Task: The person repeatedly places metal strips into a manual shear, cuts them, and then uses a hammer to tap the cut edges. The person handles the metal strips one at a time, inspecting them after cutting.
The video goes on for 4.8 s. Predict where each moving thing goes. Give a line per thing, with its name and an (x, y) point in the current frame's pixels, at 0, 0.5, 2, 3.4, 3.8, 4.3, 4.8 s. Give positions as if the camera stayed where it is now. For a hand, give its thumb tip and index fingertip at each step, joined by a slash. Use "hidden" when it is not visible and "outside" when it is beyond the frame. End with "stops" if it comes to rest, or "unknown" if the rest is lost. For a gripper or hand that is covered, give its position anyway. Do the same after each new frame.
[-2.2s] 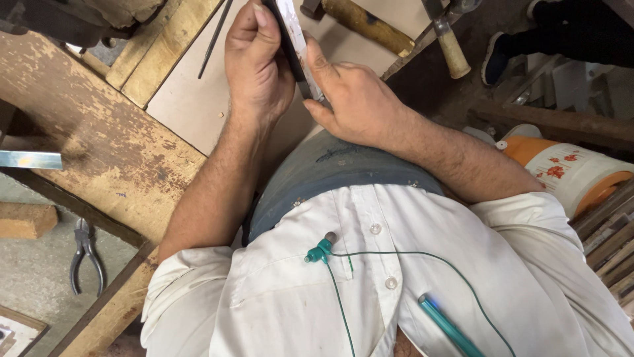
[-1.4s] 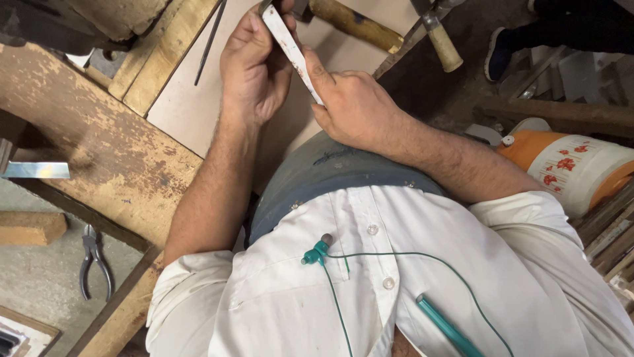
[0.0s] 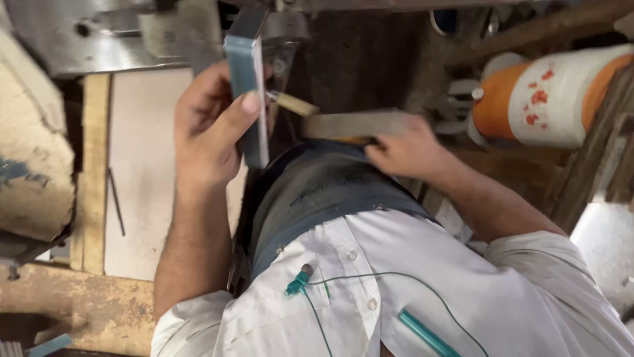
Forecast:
bent dark blue metal strip: (245, 84) (373, 44) (375, 39) (131, 207) stops
white wooden template bar: (261, 104) hidden hidden (115, 226) (110, 225) (106, 226) (104, 225)
wooden-handled hammer: (347, 134) (508, 30) outside (116, 181) stops
left hand: (253, 101)/(256, 81) (384, 24)/(381, 28) (382, 21)/(377, 22) (105, 206)/(118, 190) (111, 204)/(124, 191) (110, 202)/(123, 191) (114, 202)/(117, 194)
right hand: (368, 147)/(355, 125) (474, 69)/(505, 23) (457, 40)/outside (194, 222)/(157, 203) (198, 219)/(162, 200) (197, 218)/(163, 199) (192, 224)/(163, 200)

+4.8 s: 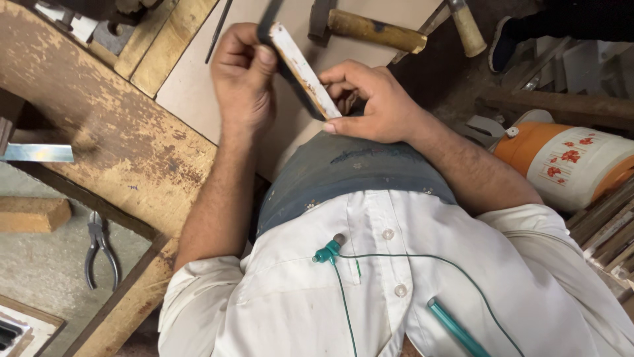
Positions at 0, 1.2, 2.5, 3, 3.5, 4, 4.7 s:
bent dark blue metal strip: (277, 60) outside outside outside outside outside outside
white wooden template bar: (304, 71) (365, 68) stops
wooden-handled hammer: (365, 28) (563, 100) outside outside outside outside outside
left hand: (269, 48)/(267, 40) (484, 26)/outside outside/(626, 38) outside/(630, 33) outside/(631, 31) outside outside
right hand: (326, 122)/(317, 79) (491, 122)/(528, 86) outside outside outside outside outside

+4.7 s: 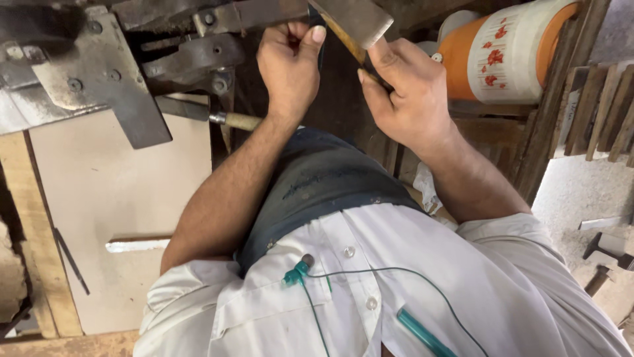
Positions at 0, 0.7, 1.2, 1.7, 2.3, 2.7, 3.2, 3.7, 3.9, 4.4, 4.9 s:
bent dark blue metal strip: (316, 20) (184, 185) (101, 289) (139, 261) (144, 224) (136, 228) (122, 233) (124, 235) (130, 231) (45, 193) (23, 152)
white wooden template bar: (144, 245) (144, 245) (144, 245) (129, 231) (116, 236) (112, 241) (116, 244) (115, 245) (109, 245) (130, 249) (130, 249)
wooden-handled hammer: (349, 42) (262, 119) (159, 205) (129, 200) stops
steel shear lever: (277, 12) (277, 12) (277, 12) (277, 12) (277, 12) (277, 12) (277, 12) (277, 12) (277, 12) (277, 12) outside
left hand: (318, 26)/(306, 37) (190, 174)/(191, 160) (118, 297)/(97, 290) (118, 262)/(100, 246) (117, 230)/(103, 209) (111, 230)/(99, 211) (102, 236)/(101, 216) (100, 237)/(111, 219) (101, 236)/(114, 227) (61, 203)/(34, 199) outside
right hand: (367, 72)/(364, 23) (301, 130)/(281, 91) (200, 193)/(169, 178) (174, 224)/(168, 211) (180, 254)/(134, 223) (182, 248)/(135, 228) (189, 242)/(146, 224) (188, 243)/(153, 228) (183, 249)/(147, 226) (192, 156)/(171, 133) (324, 6)/outside

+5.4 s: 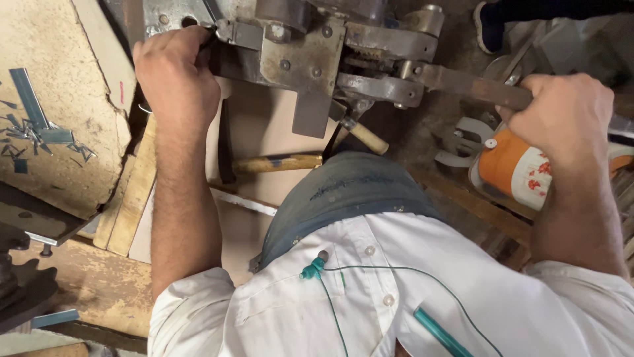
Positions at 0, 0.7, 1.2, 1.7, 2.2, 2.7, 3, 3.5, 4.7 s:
bent dark blue metal strip: (209, 40) (212, 30) (221, 44) (193, 184) (200, 193) (211, 185) (214, 180) (215, 176) (223, 172)
white wooden template bar: (243, 202) (243, 202) (243, 202) (243, 202) (231, 188) (207, 192) (209, 185) (214, 183) (224, 178)
steel shear lever: (505, 95) (514, 84) (508, 91) (528, 63) stops
left hand: (190, 60)/(207, 38) (189, 57)/(210, 36) (197, 56)/(214, 41) (169, 170)/(168, 159) (173, 188)/(184, 177) (178, 176)/(195, 167) (181, 171)/(199, 164) (188, 167)/(199, 149) (228, 173)/(233, 161)
right hand: (510, 108)/(530, 101) (527, 107)/(543, 90) (510, 106)/(532, 98) (310, 213)/(297, 191) (249, 195)/(246, 170) (241, 216)/(221, 174) (247, 209)/(218, 161) (253, 214)/(219, 163) (265, 196)/(255, 163)

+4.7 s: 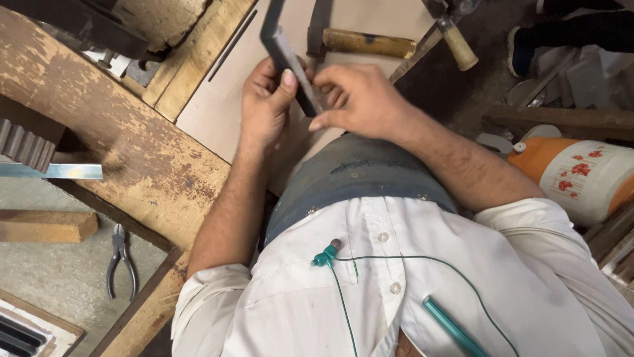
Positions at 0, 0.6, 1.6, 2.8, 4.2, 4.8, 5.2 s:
bent dark blue metal strip: (285, 67) (286, 65) (612, 93) outside (229, 93) (271, 123) (280, 116)
white wooden template bar: (297, 71) (298, 79) hidden hidden (254, 103) (260, 96) (272, 106)
wooden-handled hammer: (359, 43) (348, 80) outside outside (308, 69) stops
left hand: (292, 71)/(299, 61) (280, 60)/(305, 69) outside outside (245, 105)/(259, 86) (253, 146)/(227, 97) (249, 130)/(241, 112)
right hand: (318, 115)/(321, 73) (365, 111)/(352, 82) outside outside (290, 134)/(287, 102) (304, 110)/(299, 82) (309, 104)/(302, 87)

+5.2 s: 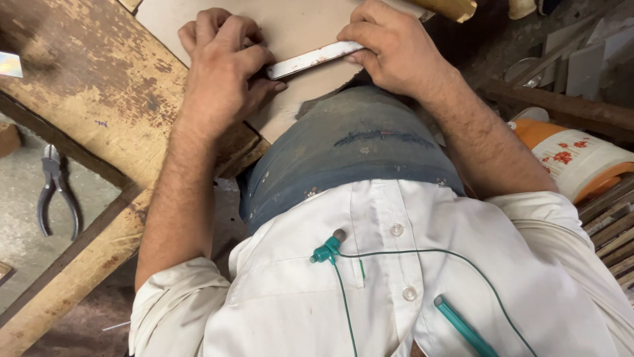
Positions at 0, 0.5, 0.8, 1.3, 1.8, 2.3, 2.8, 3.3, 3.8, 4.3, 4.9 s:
bent dark blue metal strip: (312, 71) (321, 80) (323, 80) (329, 84) (323, 78) (328, 69) outside outside outside outside outside
white wooden template bar: (317, 60) (328, 65) (331, 66) (335, 71) (328, 61) (325, 62) (327, 70) stops
left hand: (272, 86)/(266, 63) (268, 87)/(270, 74) (273, 91)/(275, 78) (297, 103)/(284, 84) (288, 98)/(287, 78) (267, 87)/(283, 88) outside outside outside outside outside
right hand: (348, 60)/(345, 37) (371, 58)/(368, 44) (373, 58)/(372, 47) (371, 64)/(373, 50) (363, 52)/(358, 40) (378, 42)/(368, 41) outside outside outside outside outside

